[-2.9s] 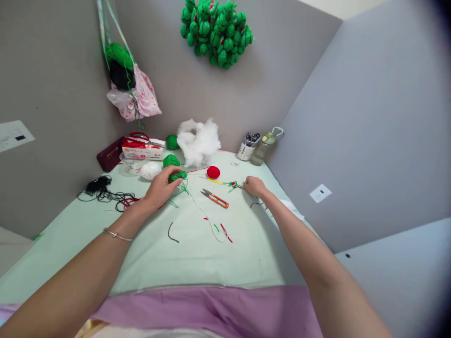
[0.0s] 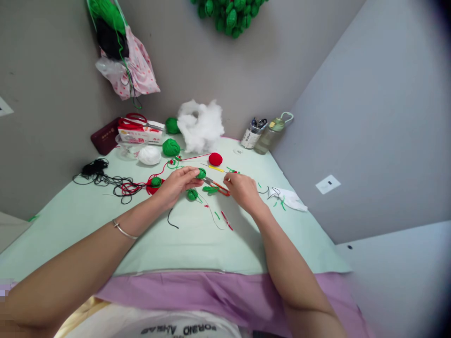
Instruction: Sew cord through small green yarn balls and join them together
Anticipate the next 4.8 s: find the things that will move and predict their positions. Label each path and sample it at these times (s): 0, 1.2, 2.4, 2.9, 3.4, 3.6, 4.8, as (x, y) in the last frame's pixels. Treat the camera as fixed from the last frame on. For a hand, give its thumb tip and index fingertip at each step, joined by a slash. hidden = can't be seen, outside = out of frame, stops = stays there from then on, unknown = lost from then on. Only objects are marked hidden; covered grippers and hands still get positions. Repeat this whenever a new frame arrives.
small green yarn ball with cord: (202, 174) (226, 172) hidden hidden hidden hidden hidden
left hand: (203, 171)/(200, 174) (204, 172)/(207, 183) (203, 183)/(211, 171) (203, 184)/(210, 169) (202, 185)/(211, 171) (205, 186)/(211, 172) (198, 185)/(211, 177)
right hand: (228, 181)/(224, 186) (228, 167)/(229, 170) (209, 179)/(209, 181) (210, 178)/(205, 182) (209, 179)/(206, 184) (209, 180)/(206, 185) (208, 180)/(209, 186)

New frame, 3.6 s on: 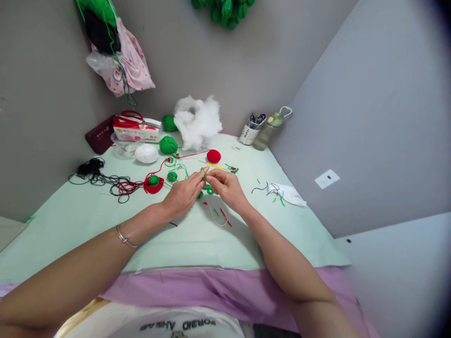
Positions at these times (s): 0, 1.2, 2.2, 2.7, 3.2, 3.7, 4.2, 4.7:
small green yarn ball with cord: hidden hidden (197, 193) (198, 194) (198, 193) (197, 193) (202, 184) (204, 183)
thin metal sewing needle: hidden hidden (203, 175) (203, 175) (203, 176) (203, 175) (211, 169) (214, 166)
left hand: (203, 183)/(209, 169) (196, 182)/(209, 174) (203, 175)/(201, 175) (204, 175)/(201, 177) (201, 177)/(199, 179) (196, 172)/(191, 175) (196, 168)/(194, 169) (201, 171)/(199, 177)
right hand: (207, 177)/(204, 182) (206, 177)/(207, 183) (202, 179)/(203, 185) (203, 180)/(203, 185) (204, 180)/(203, 185) (207, 178)/(207, 184) (214, 170)/(214, 175) (217, 169)/(218, 174)

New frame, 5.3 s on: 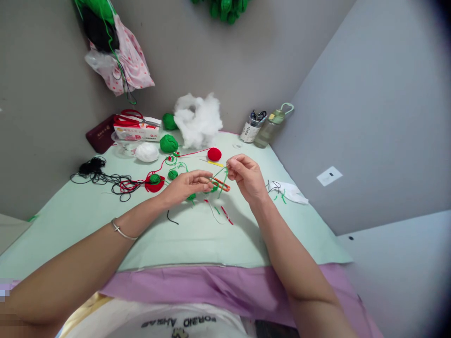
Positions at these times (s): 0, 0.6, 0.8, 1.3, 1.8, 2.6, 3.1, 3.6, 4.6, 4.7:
small green yarn ball with cord: (224, 193) (239, 202) hidden hidden hidden hidden (232, 197) (231, 198) (226, 199) (225, 199)
green crocheted leaf piece: (213, 189) (213, 189) (213, 189) (208, 178) (212, 183) (207, 186) (204, 184) (205, 184) (200, 180) (201, 180)
thin metal sewing needle: (227, 165) hidden hidden hidden hidden hidden (213, 174) (210, 176) stops
left hand: (212, 187)/(215, 177) (206, 178)/(206, 175) (206, 178)/(206, 175) (205, 174)/(203, 170) (211, 180)/(211, 180) (211, 180)/(209, 182) (208, 176)/(208, 182) (209, 176)/(208, 183) (206, 173)/(202, 179) (206, 173)/(201, 179)
right hand: (230, 160)/(232, 165) (217, 175)/(217, 176) (216, 182)/(211, 183) (213, 177)/(212, 176) (213, 176)/(210, 177) (211, 178)/(209, 178) (216, 172)/(217, 171) (213, 174)/(216, 174) (211, 175)/(211, 179) (211, 175)/(213, 182)

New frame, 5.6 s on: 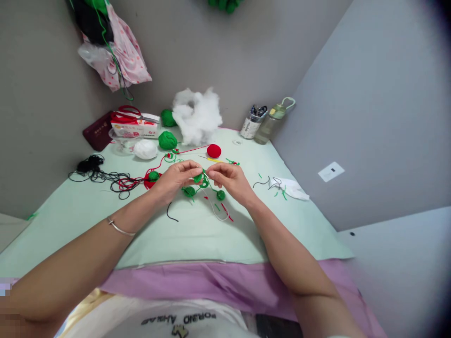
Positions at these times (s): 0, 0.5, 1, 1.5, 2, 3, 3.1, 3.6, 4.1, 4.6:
small green yarn ball with cord: (221, 195) (219, 195) (212, 196) (209, 202) (203, 188) (198, 173) stops
green crocheted leaf piece: (200, 178) (200, 181) (200, 190) (199, 200) (196, 188) (203, 165) (204, 165) (206, 170) (204, 169) (203, 176)
thin metal sewing needle: (206, 172) (215, 167) (224, 163) (236, 156) (242, 153) (231, 152) (226, 158) (223, 162) (228, 158) (234, 155)
left hand: (205, 169)/(202, 173) (207, 172)/(206, 176) (212, 184)/(205, 186) (214, 192)/(208, 195) (210, 179)/(211, 182) (201, 166)/(201, 171) (199, 165)/(200, 168) (199, 162)/(199, 166) (201, 169)/(199, 163) (199, 162)/(205, 168)
right hand: (208, 172)/(208, 175) (206, 178)/(207, 182) (225, 160)/(224, 162) (238, 152)/(237, 158) (243, 151)/(245, 156) (233, 156)/(232, 154) (229, 159)/(227, 159) (223, 163)/(222, 164) (254, 145)/(255, 145) (236, 155)/(235, 156)

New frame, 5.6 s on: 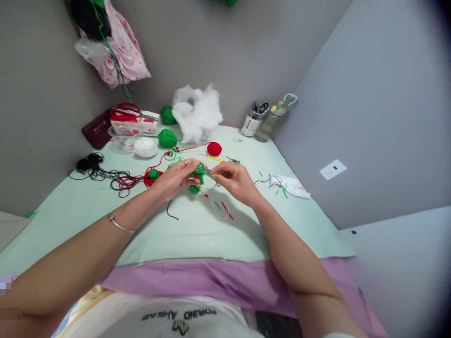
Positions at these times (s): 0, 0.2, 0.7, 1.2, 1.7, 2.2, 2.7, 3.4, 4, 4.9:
small green yarn ball with cord: (200, 169) (201, 170) (202, 167) (204, 169) (205, 174) (211, 181) (214, 192) (208, 179) (206, 172) (203, 172)
green crocheted leaf piece: (202, 178) (205, 178) (205, 176) (208, 178) (207, 183) (209, 190) (213, 200) (205, 188) (207, 183) (206, 183)
thin metal sewing needle: (209, 173) (208, 172) hidden hidden hidden hidden (226, 163) (250, 144) (219, 165) (210, 174)
left hand: (202, 162)/(207, 170) (203, 161)/(210, 165) (204, 167)/(207, 164) (208, 171)/(210, 164) (210, 174)/(209, 171) (213, 177)/(214, 180) (218, 184)/(217, 191) (210, 171)/(211, 180) (208, 175)/(213, 169) (207, 178)/(205, 169)
right hand: (212, 176)/(210, 179) (210, 175)/(208, 178) (212, 174)/(208, 173) (210, 172)/(213, 173) (214, 172)/(210, 173) (214, 166)/(215, 169) (226, 156)/(228, 160) (247, 146)/(250, 148) (223, 165)/(223, 167) (211, 176)/(211, 178)

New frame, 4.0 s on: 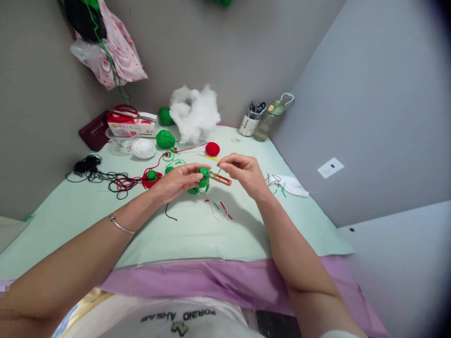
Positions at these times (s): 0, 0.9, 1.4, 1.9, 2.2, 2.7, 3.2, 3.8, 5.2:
small green yarn ball with cord: (204, 173) (201, 173) (200, 171) (200, 174) (201, 180) (207, 188) (201, 173) (200, 172) (205, 182)
small green yarn ball: (193, 190) (193, 190) (193, 190) (193, 190) (193, 190) (193, 201) stops
green crocheted leaf piece: (205, 183) (204, 183) (205, 183) (201, 185) (199, 190) (202, 200) (203, 183) (201, 183) (198, 193)
thin metal sewing needle: (216, 165) (208, 175) hidden hidden hidden (224, 160) (215, 167) (209, 173) hidden
left hand: (206, 175)/(210, 169) (205, 178)/(203, 169) (205, 176)/(200, 169) (207, 178)/(204, 170) (208, 184)/(206, 178) (211, 192)/(212, 187) (205, 177)/(208, 167) (204, 177)/(206, 167) (210, 189)/(204, 180)
right hand: (220, 165)/(220, 167) (209, 176)/(209, 178) (207, 173)/(210, 177) (209, 179)/(205, 173) (208, 178)/(206, 181) (226, 155)/(229, 161) (218, 166)/(217, 169) (215, 175)/(211, 179) (206, 177)/(207, 178)

